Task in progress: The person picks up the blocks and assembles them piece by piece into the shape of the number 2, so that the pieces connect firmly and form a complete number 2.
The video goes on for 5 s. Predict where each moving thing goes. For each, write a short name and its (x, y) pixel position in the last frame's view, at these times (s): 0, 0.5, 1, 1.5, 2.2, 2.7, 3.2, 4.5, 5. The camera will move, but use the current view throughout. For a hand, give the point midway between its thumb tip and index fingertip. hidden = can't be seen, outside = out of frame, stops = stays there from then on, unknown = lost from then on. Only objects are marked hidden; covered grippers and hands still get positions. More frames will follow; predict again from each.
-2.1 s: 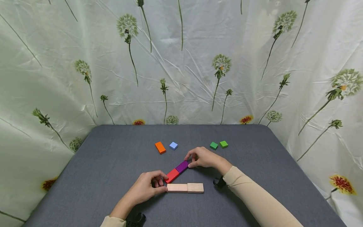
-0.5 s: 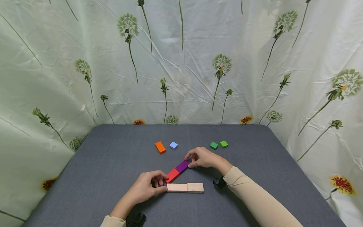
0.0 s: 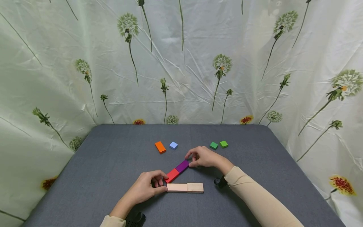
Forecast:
teal square block: hidden (212, 163) (212, 163) (212, 163) (211, 162) (212, 162) (212, 162) (207, 160) (202, 158)
right hand: (186, 163) (192, 158) (200, 156) (205, 157) (210, 160) (212, 162) (213, 162) (208, 160) (203, 158)

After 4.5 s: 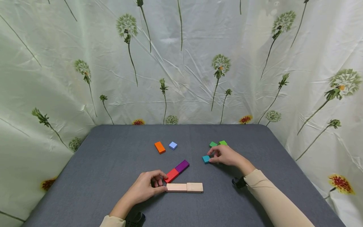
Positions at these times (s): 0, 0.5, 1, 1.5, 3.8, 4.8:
teal square block: (206, 160) (202, 158) (197, 157) (192, 156) (190, 155) (188, 157)
right hand: (207, 159) (203, 158) (197, 157) (193, 156) (190, 157) (188, 158)

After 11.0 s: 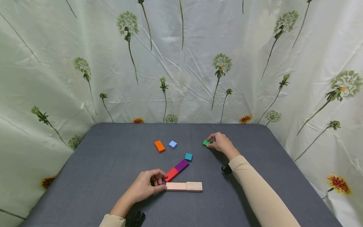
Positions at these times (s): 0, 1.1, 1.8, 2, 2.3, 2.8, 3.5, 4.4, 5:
dark green square block: (206, 143) (204, 142) (205, 142) (204, 142) (203, 142) (198, 143) (195, 144) (193, 144) (191, 146)
right hand: (206, 144) (204, 143) (204, 143) (204, 142) (202, 142) (197, 143) (193, 144) (192, 145) (189, 145)

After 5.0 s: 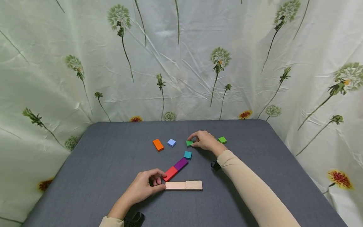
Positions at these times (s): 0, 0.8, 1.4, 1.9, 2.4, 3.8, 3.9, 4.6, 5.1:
right hand: (188, 144) (188, 143) (188, 144) (187, 146) (187, 147) (187, 148) (187, 148) (191, 146) (197, 143)

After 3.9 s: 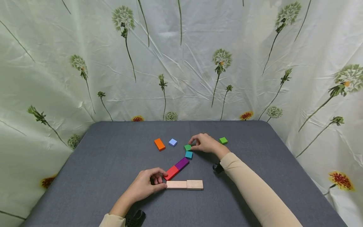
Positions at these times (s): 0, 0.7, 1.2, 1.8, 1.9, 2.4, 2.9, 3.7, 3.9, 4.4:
lime green square block: (223, 141) (223, 141) hidden hidden hidden (223, 141) (223, 141) (215, 139) (214, 139) (208, 138)
right hand: (188, 148) (192, 146) (198, 143) (213, 140) (216, 140) (221, 142) (224, 141) (215, 140) (213, 139) (207, 138)

